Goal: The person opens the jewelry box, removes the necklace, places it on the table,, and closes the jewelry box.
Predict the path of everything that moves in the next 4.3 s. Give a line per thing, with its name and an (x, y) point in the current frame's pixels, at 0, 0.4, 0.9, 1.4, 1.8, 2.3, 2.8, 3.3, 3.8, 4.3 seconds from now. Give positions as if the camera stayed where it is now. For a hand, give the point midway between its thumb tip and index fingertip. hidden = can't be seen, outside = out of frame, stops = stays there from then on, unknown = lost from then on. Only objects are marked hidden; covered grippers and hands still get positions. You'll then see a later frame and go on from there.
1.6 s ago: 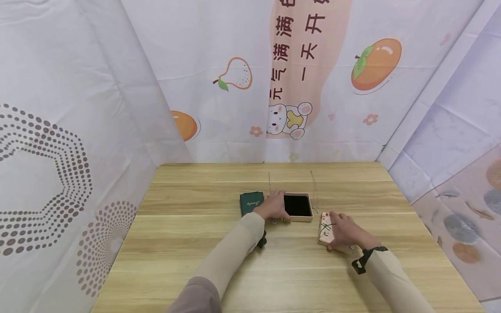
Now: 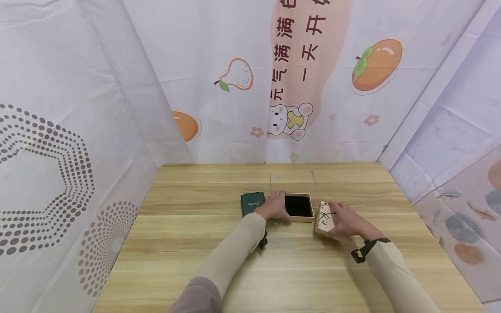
floral jewelry box lid: (331, 220) (329, 217) (325, 213) (321, 208) (317, 205) (313, 203) (309, 202) (304, 202) (299, 201) (297, 202)
right hand: (326, 221) (325, 219) (321, 213) (318, 209) (314, 206) (309, 204) (304, 203) (300, 203) (295, 203) (293, 203)

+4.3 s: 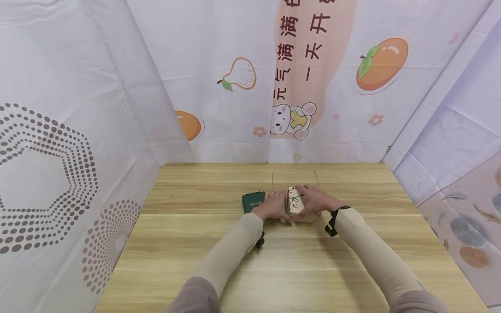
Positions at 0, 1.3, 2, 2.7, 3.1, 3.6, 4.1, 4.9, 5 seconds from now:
right hand: (295, 203) (302, 206) stops

